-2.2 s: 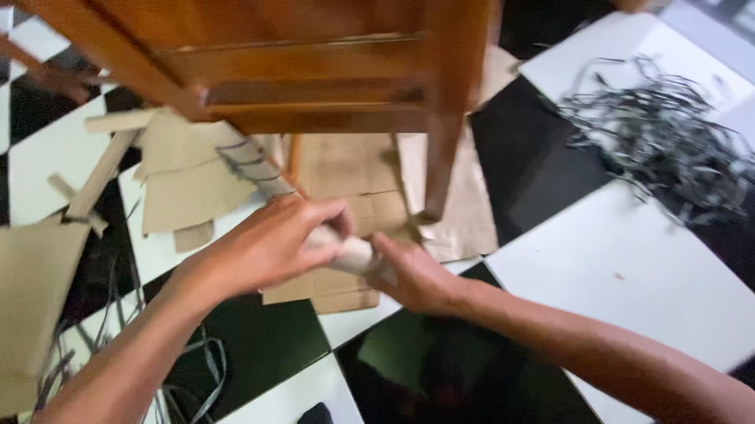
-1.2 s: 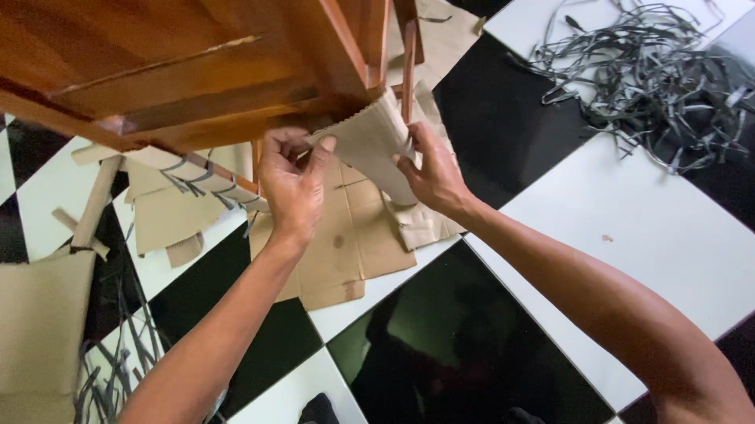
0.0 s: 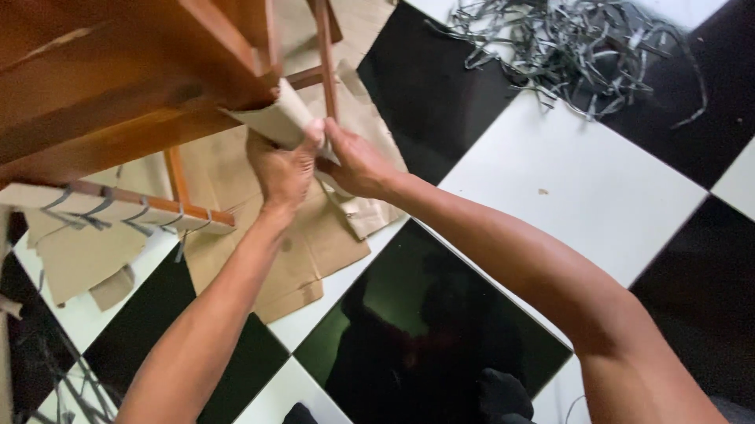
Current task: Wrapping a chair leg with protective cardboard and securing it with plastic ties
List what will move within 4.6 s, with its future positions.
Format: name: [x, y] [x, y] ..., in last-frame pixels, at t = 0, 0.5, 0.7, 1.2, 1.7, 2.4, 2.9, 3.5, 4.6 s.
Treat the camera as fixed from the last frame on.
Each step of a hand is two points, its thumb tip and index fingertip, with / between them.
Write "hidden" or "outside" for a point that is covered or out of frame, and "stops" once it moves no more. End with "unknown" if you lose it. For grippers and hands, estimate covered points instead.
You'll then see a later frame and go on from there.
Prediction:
rolled cardboard sleeve: [295, 127] [299, 140] [299, 137] [311, 133] [321, 138] [308, 136] [311, 121] [320, 119] [317, 116]
gray plastic tie: hidden hidden hidden hidden hidden hidden [471, 55] [403, 62] [331, 85]
left hand: [329, 122]/[289, 104] [311, 131]/[283, 113] [315, 132]/[257, 119] [319, 129]/[285, 103] [327, 127]/[304, 125] [321, 137]/[268, 116] [334, 119]/[303, 90] [330, 126]/[293, 86] [309, 116]/[259, 84]
right hand: [315, 169]/[319, 131] [510, 127]/[510, 111] [538, 121]/[541, 86] [521, 130]/[528, 108] [639, 117]/[683, 107] [521, 141]/[522, 145] [474, 37]/[466, 40] [436, 14]/[438, 25] [313, 104]/[303, 74]

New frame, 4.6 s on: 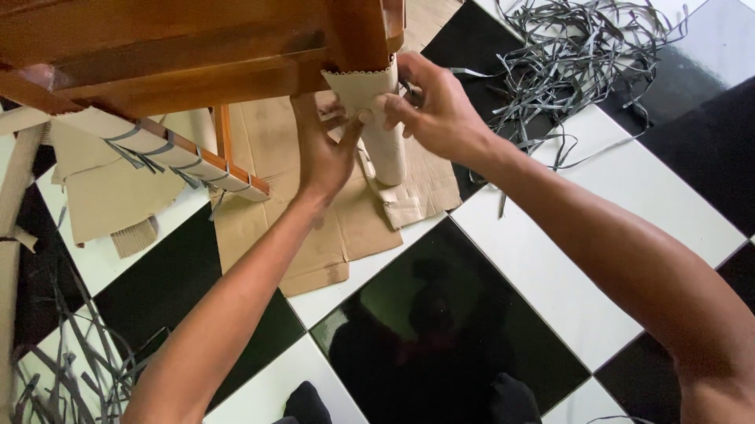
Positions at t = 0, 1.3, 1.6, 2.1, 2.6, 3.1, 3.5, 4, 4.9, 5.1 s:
gray plastic tie: [401, 90] [380, 151] [388, 151] [395, 129] [392, 118] [398, 108] [396, 112] [390, 101] [385, 106] [388, 108]
left hand: [369, 116]/[323, 78] [386, 108]/[381, 135] [397, 106]/[405, 126] [383, 98]/[410, 110] [413, 117]/[419, 117] [406, 108]/[404, 107] [393, 112]/[392, 98] [390, 106]/[389, 119] [377, 113]/[379, 133] [379, 116]/[380, 135]
right hand: [380, 106]/[374, 75] [416, 97]/[424, 97] [434, 91]/[439, 95] [425, 140]/[422, 145] [396, 161]/[394, 160] [428, 97]/[418, 105] [420, 113]/[410, 120] [419, 95]/[416, 95] [389, 118]/[386, 112] [388, 118]/[390, 113]

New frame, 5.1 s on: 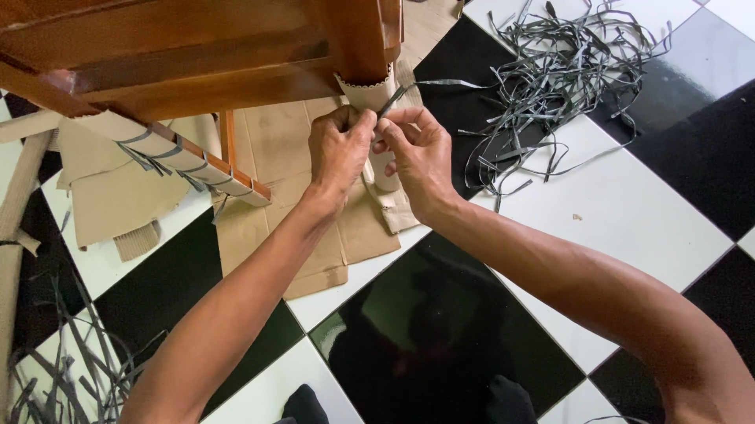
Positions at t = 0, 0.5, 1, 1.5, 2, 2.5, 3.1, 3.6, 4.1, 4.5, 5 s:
gray plastic tie: [382, 113] [382, 113] [379, 127] [375, 117] [376, 112] [370, 105] [371, 102] [382, 99] [387, 104] stops
left hand: [374, 121]/[375, 139] [376, 121]/[374, 135] [375, 137]/[366, 136] [361, 136]/[351, 143] [356, 132]/[349, 145] [351, 130]/[345, 148] [355, 114]/[351, 117] [379, 113]/[374, 122] [379, 102]/[377, 111] [390, 106]/[392, 116] [384, 105]/[381, 112]
right hand: [383, 123]/[385, 118] [385, 112]/[392, 117] [387, 128]/[388, 124] [429, 86]/[420, 92] [417, 55]/[407, 64] [387, 100]/[393, 85] [393, 86]/[397, 90] [399, 90]/[403, 92] [390, 124]/[383, 131] [388, 123]/[387, 130] [396, 113]/[392, 121]

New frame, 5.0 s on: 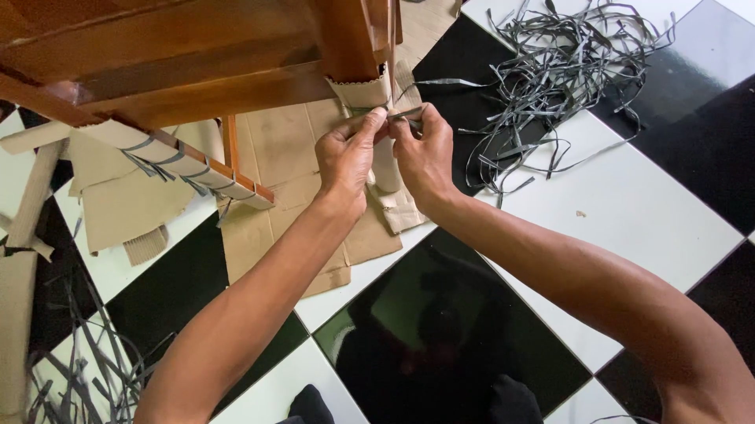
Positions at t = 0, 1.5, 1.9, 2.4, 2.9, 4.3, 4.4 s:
gray plastic tie: [387, 114] [385, 113] [381, 106] [367, 117] stops
gray plastic tie: hidden hidden hidden hidden [501, 152] [341, 123] [340, 124]
left hand: [386, 110]/[383, 117] [376, 115]/[375, 116] [365, 109]/[362, 110] [338, 153]/[339, 149] [364, 196]/[367, 190] [290, 134]/[296, 132] [291, 144]/[294, 146]
right hand: [398, 118]/[394, 126] [398, 102]/[390, 116] [406, 99]/[397, 111] [526, 135]/[521, 137] [500, 177]/[497, 171] [424, 127]/[413, 112] [428, 131]/[413, 127]

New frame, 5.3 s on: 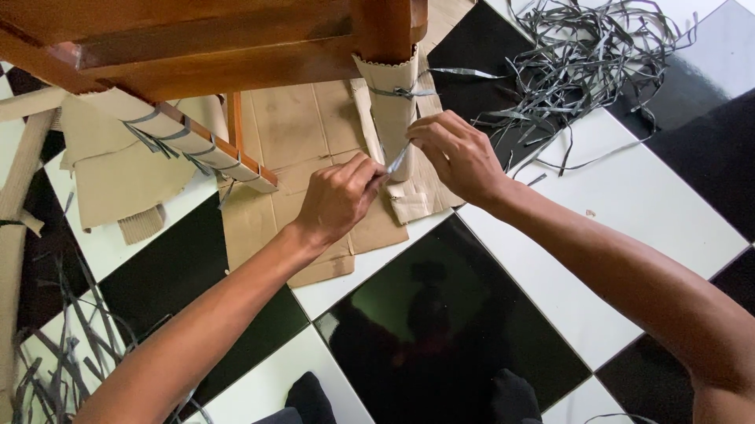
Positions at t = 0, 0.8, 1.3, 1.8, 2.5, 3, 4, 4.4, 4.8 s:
gray plastic tie: [396, 160] [389, 134] [400, 144] [404, 135] [394, 117] [393, 117] [397, 113] [401, 113] [403, 116]
left hand: [383, 177]/[379, 175] [415, 170]/[409, 170] [399, 148]/[401, 142] [404, 130]/[407, 146] [380, 139]/[383, 135] [385, 131]/[384, 134] [398, 122]/[401, 131] [403, 120]/[402, 125] [407, 121]/[402, 120]
right hand: [416, 137]/[414, 137] [406, 146]/[390, 143] [409, 143]/[411, 144] [414, 137]/[415, 140] [435, 78]/[436, 93] [418, 109]/[412, 88] [417, 108]/[418, 112] [413, 123]/[414, 133] [412, 130]/[410, 136]

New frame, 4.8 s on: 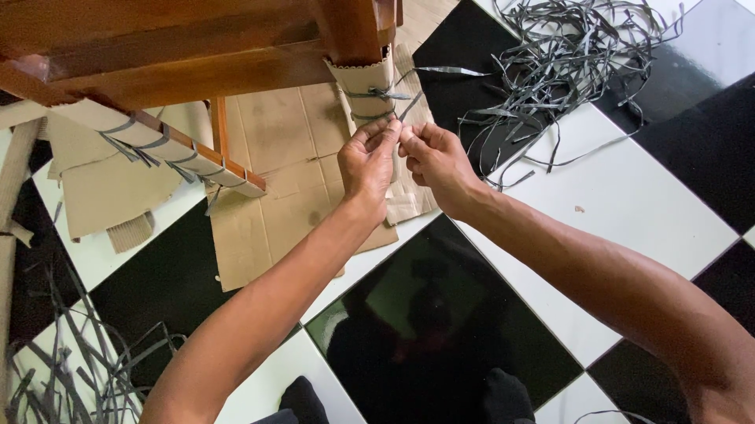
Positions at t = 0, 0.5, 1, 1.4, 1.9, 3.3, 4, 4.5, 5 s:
left hand: [398, 121]/[394, 121] [396, 121]/[393, 124] [399, 122]/[400, 127] [403, 121]/[404, 128] [400, 126]/[394, 128] [399, 126]/[397, 123] [382, 121]/[379, 125] [379, 131]/[374, 129] [383, 164]/[381, 165]
right hand: [403, 131]/[401, 137] [407, 134]/[404, 140] [407, 136]/[406, 142] [408, 122]/[411, 128] [410, 120]/[402, 124] [408, 116]/[408, 109] [419, 106]/[418, 105] [482, 95]/[482, 99] [496, 173]/[482, 154]

